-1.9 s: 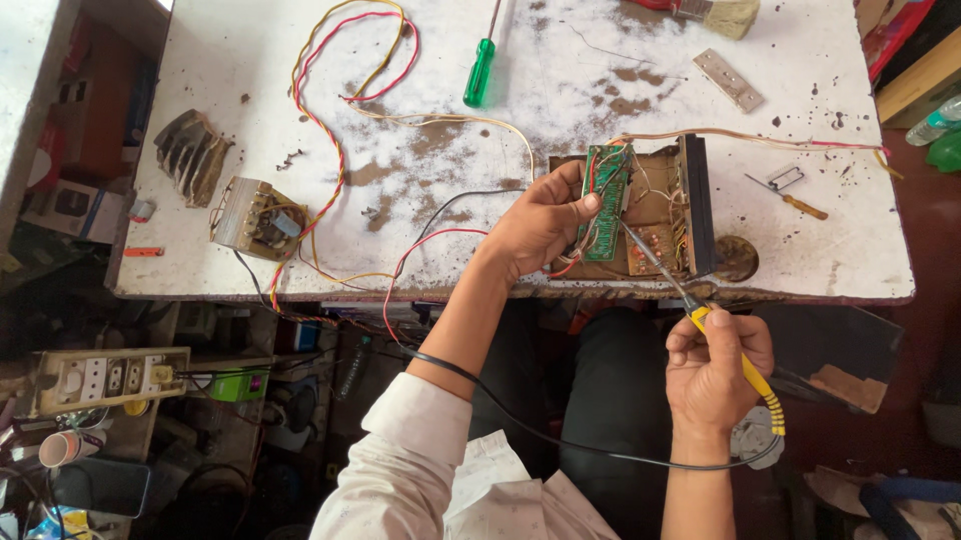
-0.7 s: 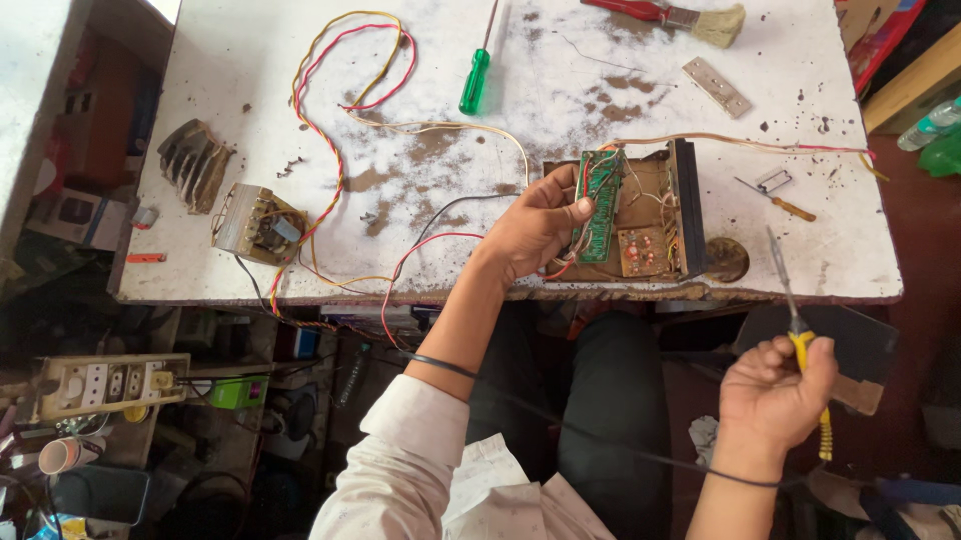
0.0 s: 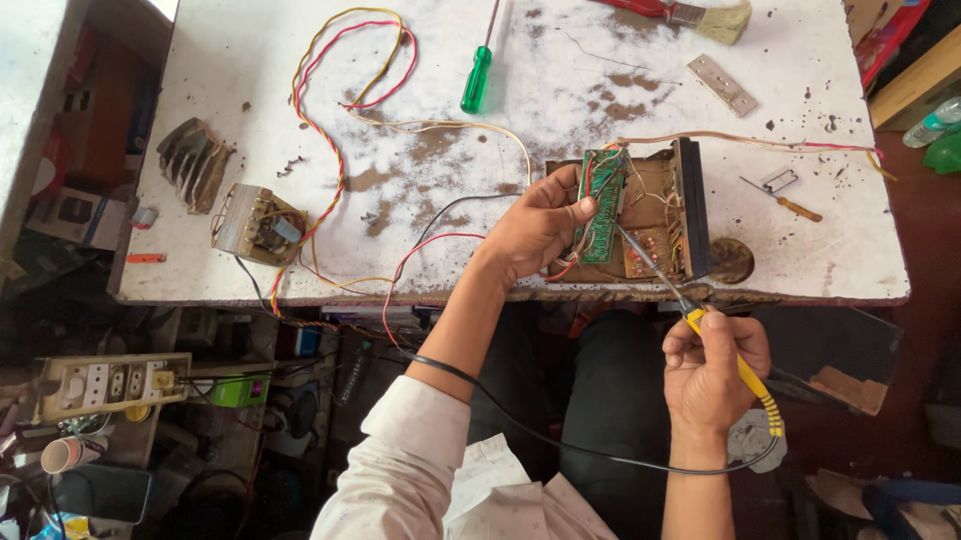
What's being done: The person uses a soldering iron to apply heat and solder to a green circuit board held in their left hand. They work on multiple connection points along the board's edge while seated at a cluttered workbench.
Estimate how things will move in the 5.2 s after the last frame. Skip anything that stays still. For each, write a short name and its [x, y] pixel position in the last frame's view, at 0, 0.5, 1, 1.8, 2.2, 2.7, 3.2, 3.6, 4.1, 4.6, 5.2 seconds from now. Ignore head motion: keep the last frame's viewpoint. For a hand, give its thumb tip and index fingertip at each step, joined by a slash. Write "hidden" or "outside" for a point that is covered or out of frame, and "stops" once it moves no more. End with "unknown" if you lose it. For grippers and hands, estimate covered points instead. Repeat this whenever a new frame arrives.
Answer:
yellow-handled soldering iron: [698, 320] [684, 324] [787, 354] [699, 321] [700, 320] [682, 328] [811, 352] [710, 326] [703, 321] [692, 324] [817, 357]
right hand: [716, 317]/[716, 328] [696, 322]/[699, 328] [809, 341]/[791, 349] [716, 319]/[717, 330] [716, 317]/[717, 329] [699, 331]/[703, 336] [838, 348]/[817, 352] [727, 323]/[731, 333] [720, 320]/[721, 331] [707, 320]/[708, 332] [843, 351]/[813, 362]

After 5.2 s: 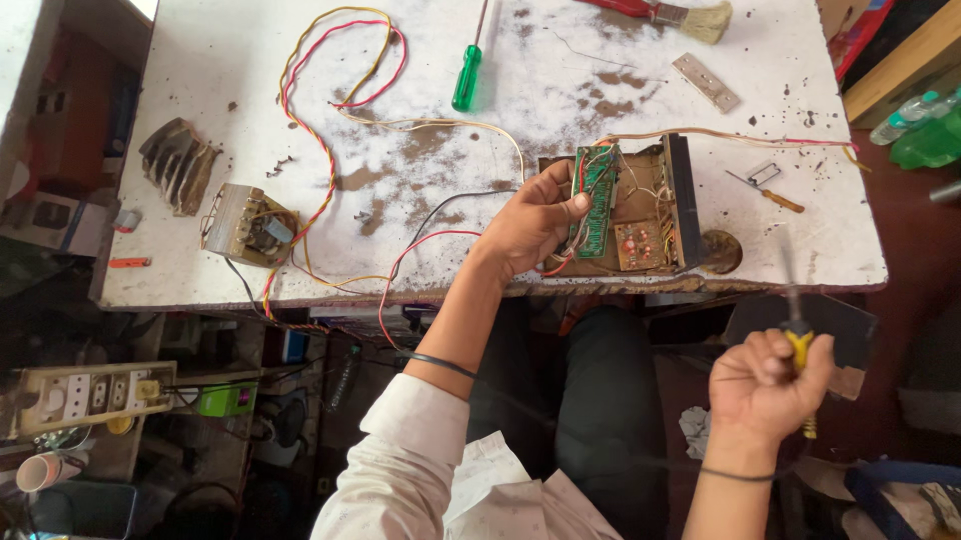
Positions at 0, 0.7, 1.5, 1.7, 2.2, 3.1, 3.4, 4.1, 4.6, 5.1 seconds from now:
yellow-handled soldering iron: [799, 343] [695, 311] [695, 311] [690, 314] [789, 341] [690, 307] [686, 309] [691, 305] [683, 308] [782, 341]
right hand: [824, 337]/[796, 348] [712, 308]/[714, 319] [711, 307]/[712, 319] [706, 311]/[706, 322] [812, 330]/[785, 341] [709, 304]/[708, 317] [703, 307]/[705, 317] [708, 302]/[709, 315] [700, 305]/[702, 315] [808, 332]/[784, 345]

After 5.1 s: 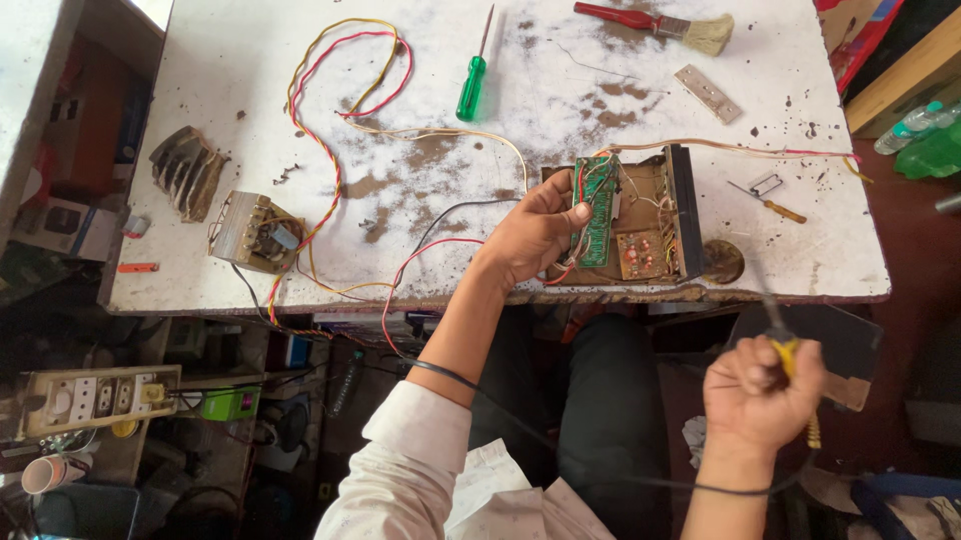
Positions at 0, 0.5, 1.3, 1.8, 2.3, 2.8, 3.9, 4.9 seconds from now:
yellow-handled soldering iron: [785, 349] [737, 332] [695, 307] [687, 307] [699, 319] [822, 365] [790, 353] [701, 293]
right hand: [811, 341]/[787, 354] [760, 330]/[759, 345] [714, 304]/[716, 317] [705, 305]/[705, 315] [718, 320]/[720, 332] [848, 360]/[819, 373] [806, 352]/[802, 375] [722, 288]/[720, 300]

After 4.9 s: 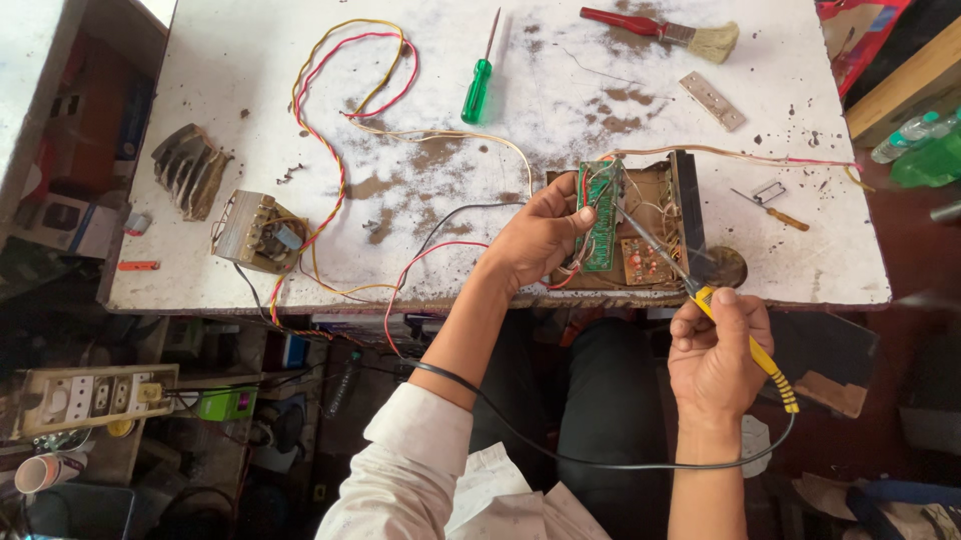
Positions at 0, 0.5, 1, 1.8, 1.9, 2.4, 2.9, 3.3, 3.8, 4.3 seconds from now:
yellow-handled soldering iron: [706, 299] [699, 304] [707, 306] [703, 303] [706, 304] [704, 303] [704, 302] [698, 304] [796, 353] [710, 322]
right hand: [727, 293]/[725, 305] [719, 303]/[720, 312] [726, 304]/[728, 314] [724, 301]/[723, 313] [726, 301]/[724, 314] [723, 300]/[723, 314] [725, 300]/[723, 312] [717, 303]/[718, 314] [831, 351]/[803, 360] [729, 322]/[732, 331]

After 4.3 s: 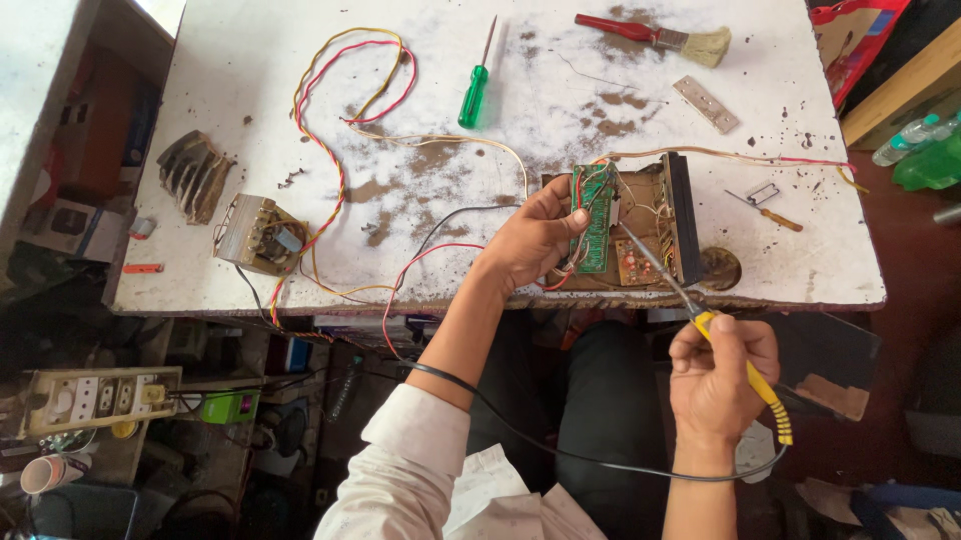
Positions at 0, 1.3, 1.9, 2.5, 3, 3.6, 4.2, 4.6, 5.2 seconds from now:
yellow-handled soldering iron: [706, 322] [693, 316] [697, 317] [692, 317] [690, 318] [791, 353] [694, 321] stops
right hand: [725, 321]/[728, 331] [712, 313]/[714, 324] [715, 315]/[716, 327] [709, 313]/[713, 325] [708, 311]/[708, 325] [825, 351]/[799, 363] [714, 318]/[717, 332] stops

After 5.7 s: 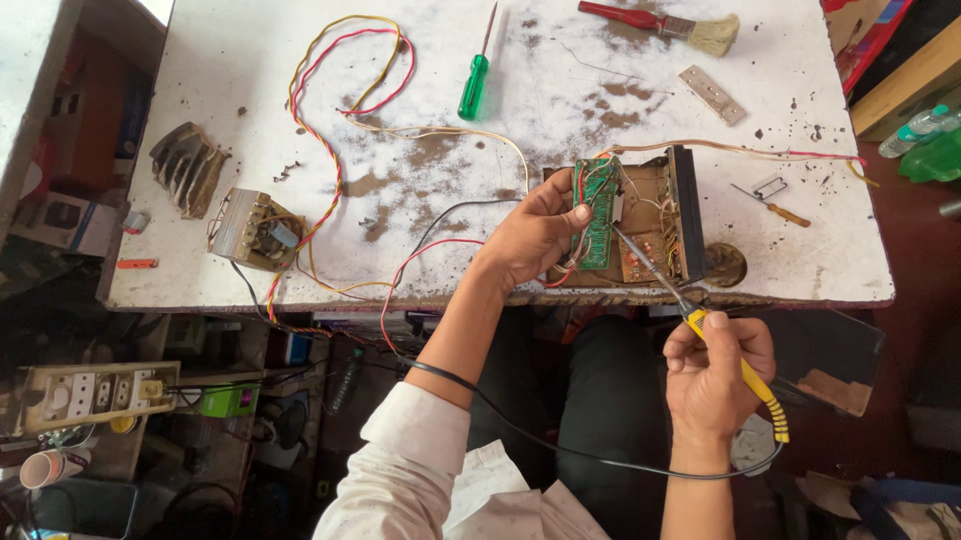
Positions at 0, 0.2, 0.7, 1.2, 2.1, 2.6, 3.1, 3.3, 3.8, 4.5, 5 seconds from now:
yellow-handled soldering iron: [698, 320] [697, 319] [694, 322] [791, 345] [698, 320] [692, 320] [691, 322] [694, 323] [793, 351] [692, 321] [689, 324]
right hand: [718, 317]/[719, 332] [716, 316]/[718, 332] [713, 318]/[715, 332] [825, 344]/[799, 352] [717, 315]/[719, 331] [710, 317]/[714, 331] [711, 318]/[713, 332] [714, 325]/[718, 337] [821, 347]/[800, 355] [711, 317]/[715, 332] [707, 320]/[708, 334]

